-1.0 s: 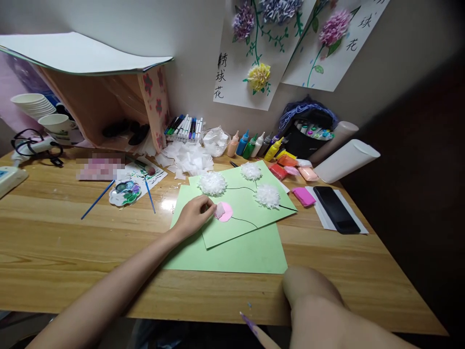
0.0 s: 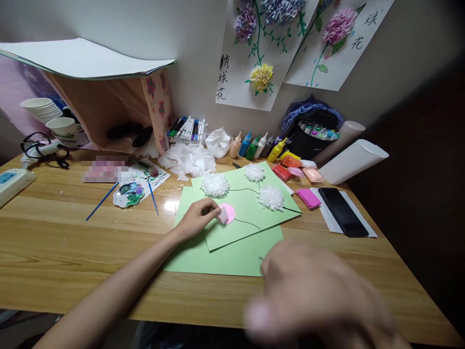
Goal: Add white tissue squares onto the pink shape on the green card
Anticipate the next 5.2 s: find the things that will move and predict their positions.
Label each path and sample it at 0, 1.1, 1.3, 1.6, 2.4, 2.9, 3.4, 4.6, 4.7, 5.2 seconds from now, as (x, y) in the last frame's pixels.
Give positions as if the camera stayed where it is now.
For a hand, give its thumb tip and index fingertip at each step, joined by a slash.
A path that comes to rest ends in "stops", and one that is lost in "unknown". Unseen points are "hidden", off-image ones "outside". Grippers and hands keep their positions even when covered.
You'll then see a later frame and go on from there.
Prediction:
wooden pointed craft tool: (262, 259) (240, 200) (240, 198) (241, 198) (256, 203) (249, 198) (247, 200) (244, 207) stops
left hand: (221, 209)/(219, 216) (225, 207)/(224, 206) (224, 205)/(224, 203) (223, 199)/(226, 203) (226, 204)/(225, 208) stops
right hand: (300, 273)/(246, 263) (229, 210)/(237, 214) (228, 207)/(236, 213) (228, 207)/(234, 211) (261, 186)/(244, 191) (257, 184)/(246, 197) (253, 189)/(243, 201) (246, 200)/(238, 211) stops

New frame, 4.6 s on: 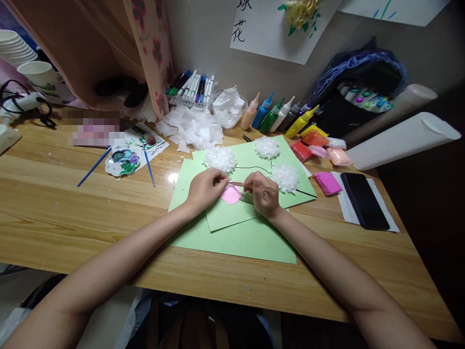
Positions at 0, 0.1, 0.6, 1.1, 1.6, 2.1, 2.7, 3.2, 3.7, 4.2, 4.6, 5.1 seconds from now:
wooden pointed craft tool: (251, 186) (252, 186) (253, 185) (253, 181) (254, 184) (251, 183) (251, 183) (252, 183) (251, 188) (251, 183) (249, 175) (248, 177)
right hand: (255, 179)/(244, 190) (257, 180)/(244, 190) (257, 178)/(244, 188) (260, 170)/(247, 183) (261, 175)/(248, 186) (251, 173)/(244, 186) (256, 174)/(244, 186) (259, 172)/(245, 186) (252, 180)/(243, 192) (252, 174)/(242, 187) (252, 158)/(243, 177) (252, 164)/(242, 180)

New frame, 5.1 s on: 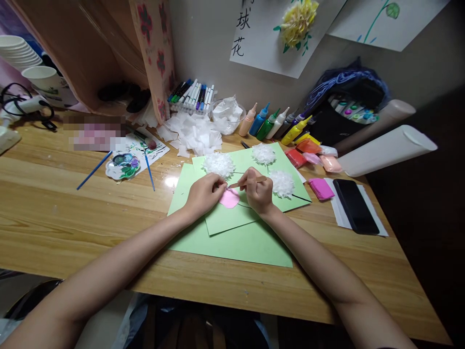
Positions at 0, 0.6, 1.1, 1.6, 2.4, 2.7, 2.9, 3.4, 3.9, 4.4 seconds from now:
wooden pointed craft tool: (246, 182) (263, 176) (249, 179) (251, 179) (254, 183) (245, 189) (248, 188) (250, 199) (243, 205) (243, 193)
white tissue square: hidden hidden (199, 145) (203, 139) (225, 206) (220, 202) (224, 196) (225, 193) stops
left hand: (224, 185)/(225, 188) (217, 175)/(220, 182) (202, 147)/(199, 144) (202, 138)/(201, 142) (229, 197)/(223, 200) (224, 192)/(220, 195) (224, 187)/(221, 190) (223, 184)/(223, 186) stops
right hand: (250, 170)/(240, 186) (277, 158)/(259, 174) (266, 160)/(253, 176) (266, 160)/(252, 177) (267, 168)/(251, 183) (251, 182)/(240, 193) (253, 180)/(241, 192) (255, 198)/(242, 204) (243, 206)/(234, 208) (244, 189)/(238, 198)

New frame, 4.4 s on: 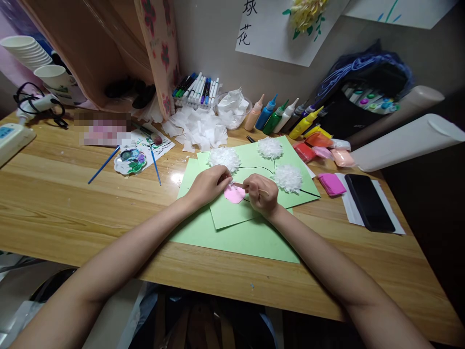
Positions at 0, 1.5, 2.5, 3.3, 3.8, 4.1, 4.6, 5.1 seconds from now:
wooden pointed craft tool: (249, 187) (252, 186) (253, 177) (243, 164) (260, 180) (257, 180) (254, 176) (268, 194)
green card with flower design: (256, 184) (256, 184) (256, 184) (256, 184) (256, 184) (256, 184) (246, 185) (250, 186)
white tissue square: hidden hidden hidden hidden hidden (199, 150) (227, 151) (232, 195)
left hand: (230, 179)/(229, 181) (227, 179)/(230, 181) (227, 180)/(230, 182) (228, 180)/(229, 182) (212, 159)/(214, 166) (201, 149)/(197, 152) (223, 152)/(219, 157) (224, 192)/(221, 196)
right hand: (251, 183)/(244, 192) (257, 176)/(247, 189) (259, 162)/(247, 180) (241, 145)/(238, 167) (284, 160)/(268, 176) (277, 158)/(264, 176) (269, 164)/(257, 175) (278, 188)/(265, 193)

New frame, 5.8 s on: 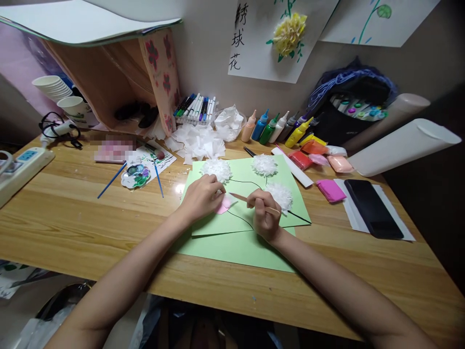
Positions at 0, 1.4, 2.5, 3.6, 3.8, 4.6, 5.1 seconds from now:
wooden pointed craft tool: (254, 204) (238, 178) (249, 197) (241, 188) (240, 188) (245, 187) (239, 189)
white tissue square: (228, 201) (224, 196) (223, 197) stops
right hand: (256, 200)/(246, 203) (234, 197)/(233, 201) (251, 194)/(238, 198) (243, 180)/(231, 191) (242, 180)/(230, 191) (247, 178)/(234, 191) (239, 182)/(229, 193)

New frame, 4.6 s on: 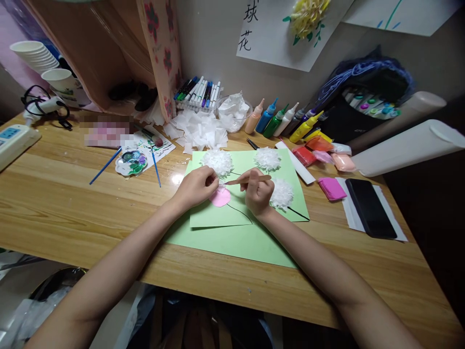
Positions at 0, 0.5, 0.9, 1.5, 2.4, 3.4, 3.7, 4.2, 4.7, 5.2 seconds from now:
wooden pointed craft tool: (248, 180) (241, 182) (246, 179) (242, 176) (253, 171) (242, 176) (232, 186) (249, 170) (246, 171) (245, 169)
white tissue square: hidden hidden hidden hidden hidden hidden hidden hidden (194, 138) (185, 127)
left hand: (217, 180)/(215, 185) (218, 181)/(215, 185) (218, 180)/(215, 185) (217, 180)/(215, 184) (192, 152)/(194, 169) (197, 162)/(200, 176) (198, 162)/(200, 177) (189, 151)/(192, 159) (196, 135)/(197, 138) (183, 128)/(188, 126)
right hand: (250, 171)/(235, 184) (243, 175)/(230, 186) (251, 168)/(236, 183) (248, 165)/(237, 188) (265, 161)/(249, 171) (247, 166)/(236, 181) (232, 185)/(228, 193) (260, 159)/(246, 171) (257, 159)/(244, 171) (256, 160)/(243, 171)

